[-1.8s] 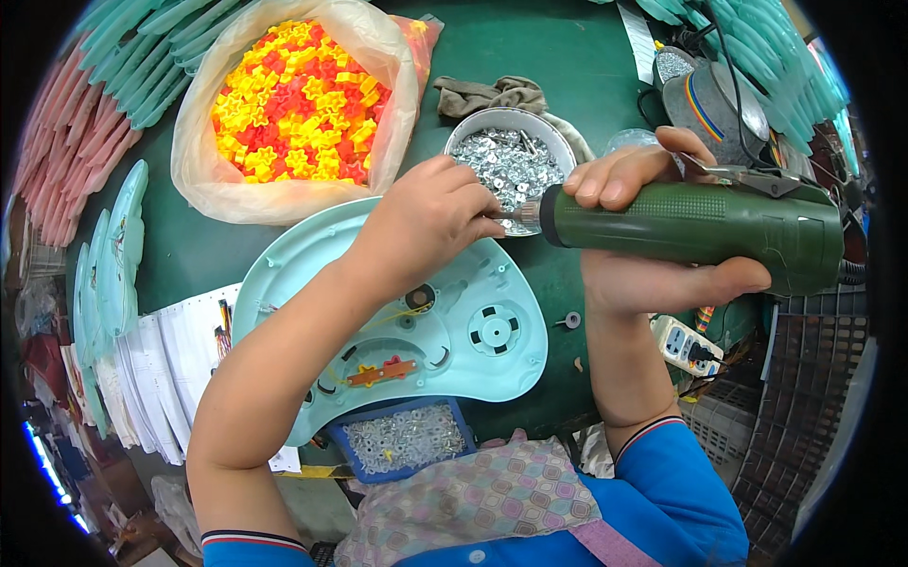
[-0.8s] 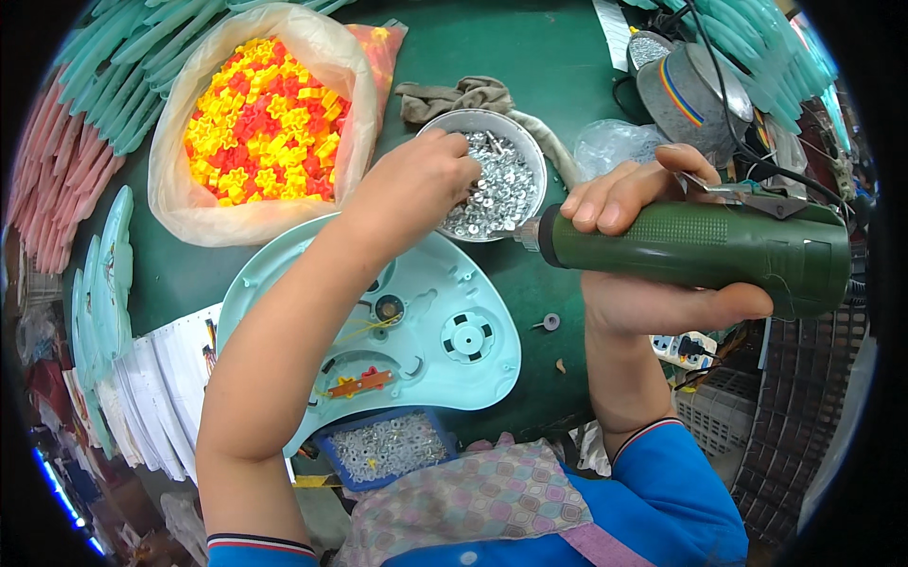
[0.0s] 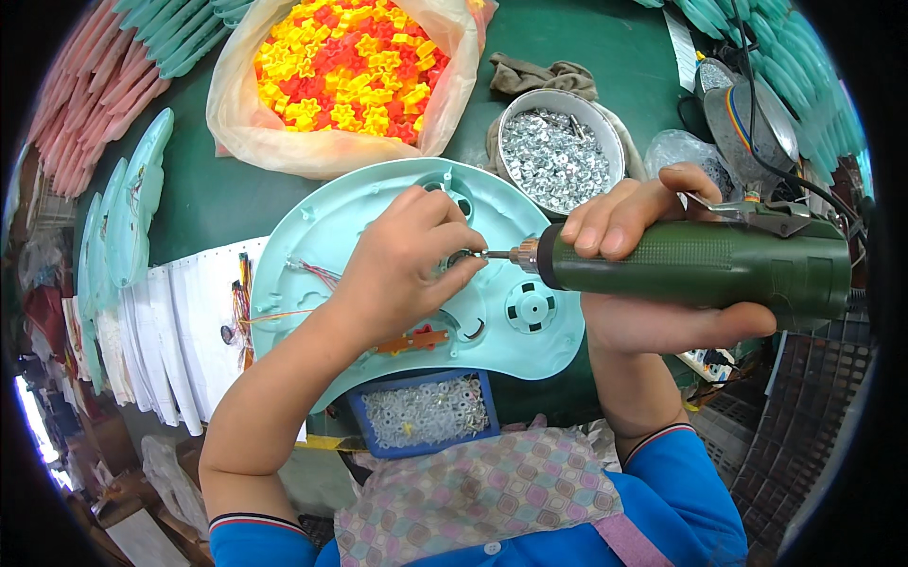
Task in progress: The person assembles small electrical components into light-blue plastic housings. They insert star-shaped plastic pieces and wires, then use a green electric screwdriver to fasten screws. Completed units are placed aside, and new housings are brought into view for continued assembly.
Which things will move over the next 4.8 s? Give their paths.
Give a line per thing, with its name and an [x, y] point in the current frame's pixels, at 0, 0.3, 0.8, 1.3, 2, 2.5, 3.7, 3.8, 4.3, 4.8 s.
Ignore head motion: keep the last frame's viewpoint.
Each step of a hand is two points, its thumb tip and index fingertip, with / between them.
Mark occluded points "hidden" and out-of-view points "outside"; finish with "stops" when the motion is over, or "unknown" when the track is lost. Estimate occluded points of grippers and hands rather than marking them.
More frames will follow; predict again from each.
green electric screwdriver: [692, 264] [675, 253] [664, 266] [631, 268] [628, 266] [620, 273] [655, 162] stops
wire harness with orange circuit board: [416, 340] [416, 340] [416, 340] [416, 340] [416, 340] [416, 340] [397, 326] [396, 331] [405, 325] [417, 322]
left hand: [475, 267]/[478, 249] [464, 274]/[464, 259] [459, 276]/[461, 258] [444, 285]/[441, 266] [440, 273]/[424, 256] [446, 281]/[441, 265] [367, 283]/[380, 312] [375, 287]/[393, 313] [370, 318]/[358, 296] [385, 326]/[370, 302]
right hand: [769, 365]/[670, 156] [747, 350]/[627, 158] [725, 342]/[564, 157] [744, 381]/[554, 140] [725, 376]/[539, 156] [709, 400]/[519, 160] [407, 324]/[397, 301] [393, 287]/[360, 274] [392, 298]/[382, 289] [409, 271]/[407, 261]

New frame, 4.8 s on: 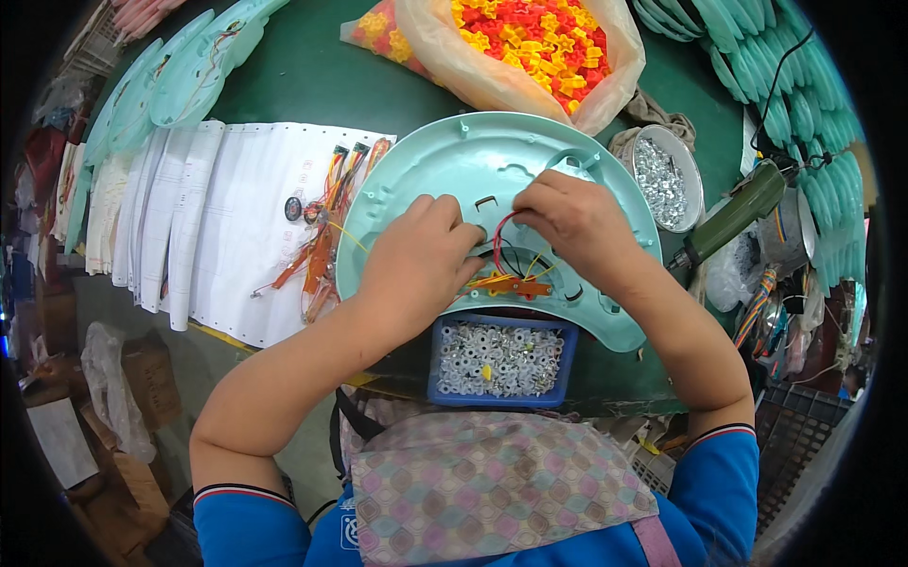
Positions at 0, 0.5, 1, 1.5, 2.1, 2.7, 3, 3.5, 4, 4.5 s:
light-blue plastic housing: [499, 213] [499, 213] [499, 213] [489, 216] [490, 208] [197, 11] [77, 109] [91, 138] [89, 123] [89, 123]
wire harness with orange circuit board: [506, 274] [510, 274] [515, 279] [511, 282] [514, 238] [294, 22] hidden hidden hidden hidden
left hand: [470, 268]/[468, 238] [484, 251]/[488, 227] [492, 245]/[513, 226] [315, 169]/[330, 148] [326, 219]/[306, 181] [136, 163]/[131, 143] [82, 133]/[74, 146] [97, 139]/[77, 141] outside unknown
right hand: [518, 223]/[522, 212] [529, 225]/[532, 215] [551, 255]/[554, 245] [565, 266]/[570, 254] [364, 221]/[364, 208] [474, 335]/[441, 354] [533, 216]/[507, 194] unknown

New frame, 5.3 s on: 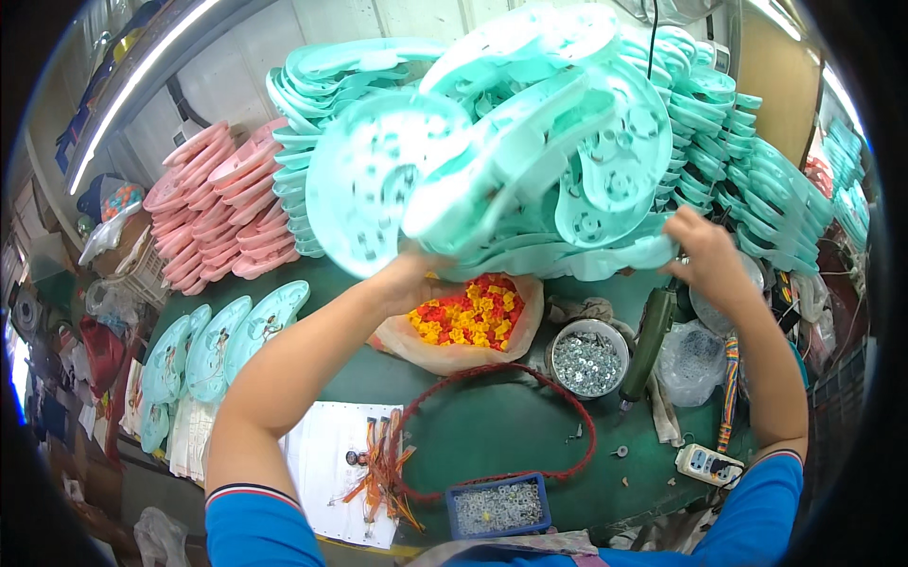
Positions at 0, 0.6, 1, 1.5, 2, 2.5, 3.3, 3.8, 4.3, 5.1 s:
light-blue plastic housing: hidden [492, 447] [523, 387] [503, 372] [503, 372] [514, 346] [518, 393] [466, 422] stops
light-blue plastic housing: hidden [484, 278] [484, 278] [484, 278] [372, 507] [368, 487] [352, 431] [212, 414] [218, 422] [218, 422]
light-blue plastic housing: hidden [422, 479] [422, 479] [422, 479] [422, 479] [422, 479] [382, 519] [245, 455] [248, 463] [248, 463]
light-blue plastic housing: [504, 163] [350, 218] [380, 188] [624, 239] stops
wire harness with orange circuit board: hidden hidden hidden hidden hidden hidden hidden hidden [385, 479] [286, 441]
left hand: [450, 258]/[454, 238] [380, 265]/[366, 250] [365, 273]/[367, 257] [420, 290]/[412, 237] outside/[369, 542] outside/[391, 547] [378, 536]/[374, 527] [239, 482]/[237, 470] [422, 507]/[402, 508] [303, 460]/[320, 465]
right hand: [671, 270]/[676, 234] [646, 351]/[652, 315] [597, 399]/[573, 379] [639, 311]/[641, 282] [535, 413]/[497, 401] [577, 369]/[566, 364] [570, 427]/[564, 423] [532, 458]/[523, 454] [535, 469]/[528, 457] [466, 265]/[459, 256]

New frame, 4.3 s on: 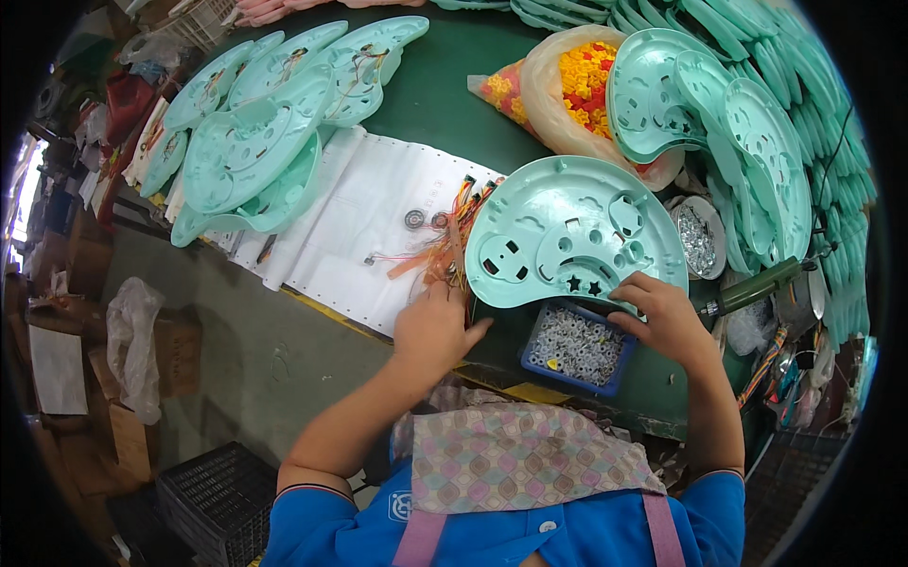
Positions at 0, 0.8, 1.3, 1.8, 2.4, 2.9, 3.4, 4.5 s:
light-blue plastic housing: [660, 92] [673, 88] [663, 117] stops
wire harness with orange circuit board: [447, 262] [375, 156] [506, 242] [396, 195] [488, 217] [525, 210] [533, 221] [493, 218]
left hand: [475, 311]/[452, 304] [389, 190]/[407, 205] [508, 260]/[510, 289] [413, 192]/[436, 208] [505, 251]/[500, 252] [535, 259]/[519, 253] [453, 237]/[456, 229] [484, 239]/[477, 244]
right hand: [618, 316]/[619, 299] [642, 80]/[639, 68] [574, 109]/[572, 101] [586, 108]/[587, 105] [582, 295]/[582, 278] [588, 286]/[590, 274] [510, 284]/[522, 250] [507, 264]/[514, 254]

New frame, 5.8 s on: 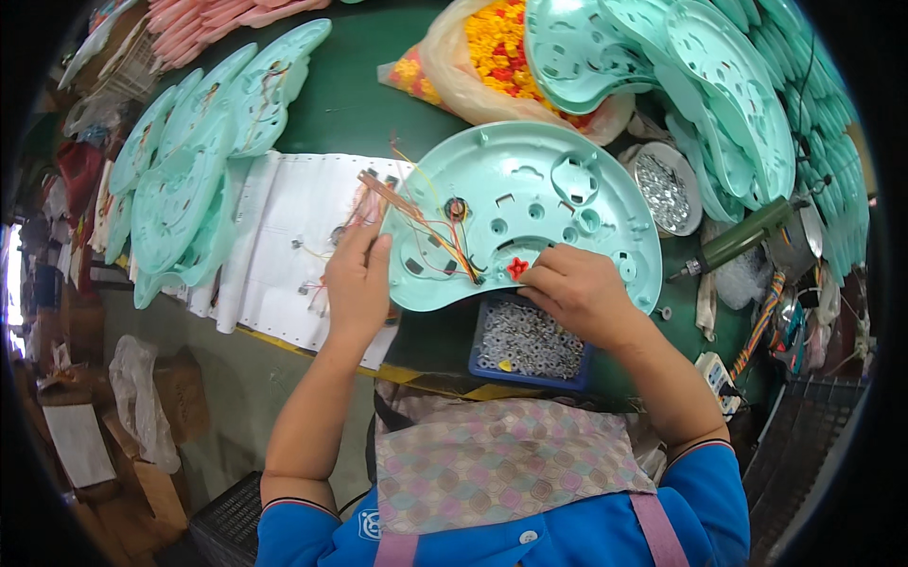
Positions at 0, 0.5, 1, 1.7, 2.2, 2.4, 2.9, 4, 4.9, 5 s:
green electric screwdriver: [745, 235] [745, 235] [745, 235] [745, 235] [745, 235] [745, 235] [745, 235] [686, 331] stops
light-blue plastic housing: [522, 210] [529, 223] [522, 230] stops
left hand: [388, 239]/[388, 229] [379, 266]/[385, 238] [499, 341]/[512, 328] [514, 345]/[514, 338] [520, 353]/[523, 342] [528, 352]/[531, 340] [505, 292]/[511, 282] [513, 289]/[519, 275] [522, 353]/[523, 336] [521, 353]/[522, 336]
right hand: [522, 294]/[525, 275] [562, 304]/[558, 285] [568, 347]/[562, 334] [552, 284]/[551, 276] [548, 289]/[545, 284] [546, 281]/[544, 276] [760, 258]/[767, 258] [701, 314]/[632, 234] [748, 415]/[681, 254] [748, 416]/[680, 254]

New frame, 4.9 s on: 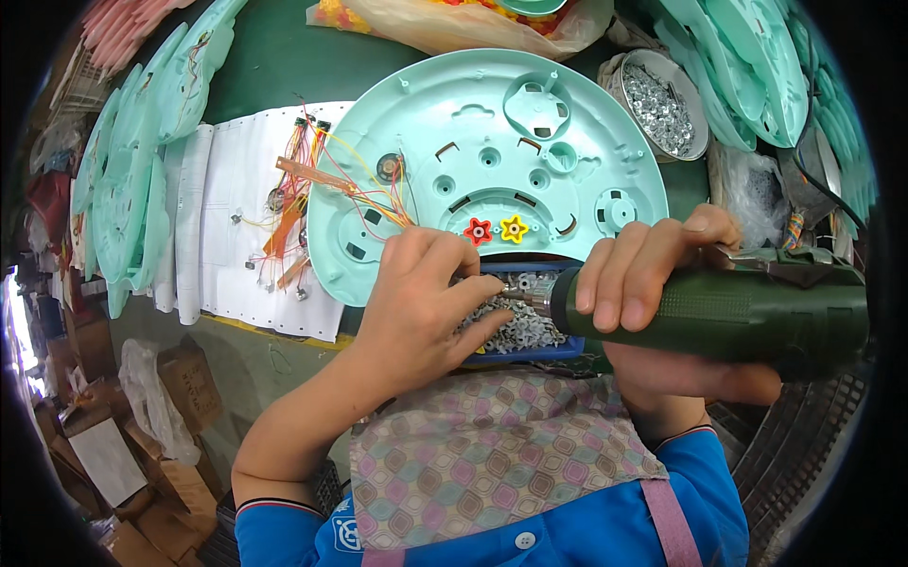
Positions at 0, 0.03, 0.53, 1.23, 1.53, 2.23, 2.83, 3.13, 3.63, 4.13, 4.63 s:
green electric screwdriver: [714, 312] [714, 313] [717, 317] [706, 344] [726, 326] [756, 318] [723, 257] [702, 253] [690, 235] [720, 235] [734, 253]
wire harness with orange circuit board: [355, 191] [355, 191] [355, 191] [355, 191] [366, 194] [363, 172] [496, 234] [502, 236] [496, 235] [515, 236] [396, 184]
left hand: [493, 313]/[489, 293] [491, 313]/[488, 293] [480, 310]/[484, 294] [459, 295]/[448, 268] [324, 167]/[306, 171] [352, 155]/[296, 78] [489, 234]/[487, 221] [485, 239]/[476, 231] [492, 241]/[485, 226] [514, 235]/[522, 220] [533, 240]/[528, 222]
right hand: [777, 430]/[696, 183] [777, 432]/[694, 183] [779, 429]/[699, 192] [732, 494]/[683, 227] [742, 473]/[707, 214] [794, 445]/[767, 195] [781, 405]/[676, 123] [740, 353]/[594, 130] [721, 337]/[593, 125] [786, 366]/[690, 112] [776, 379]/[703, 146]

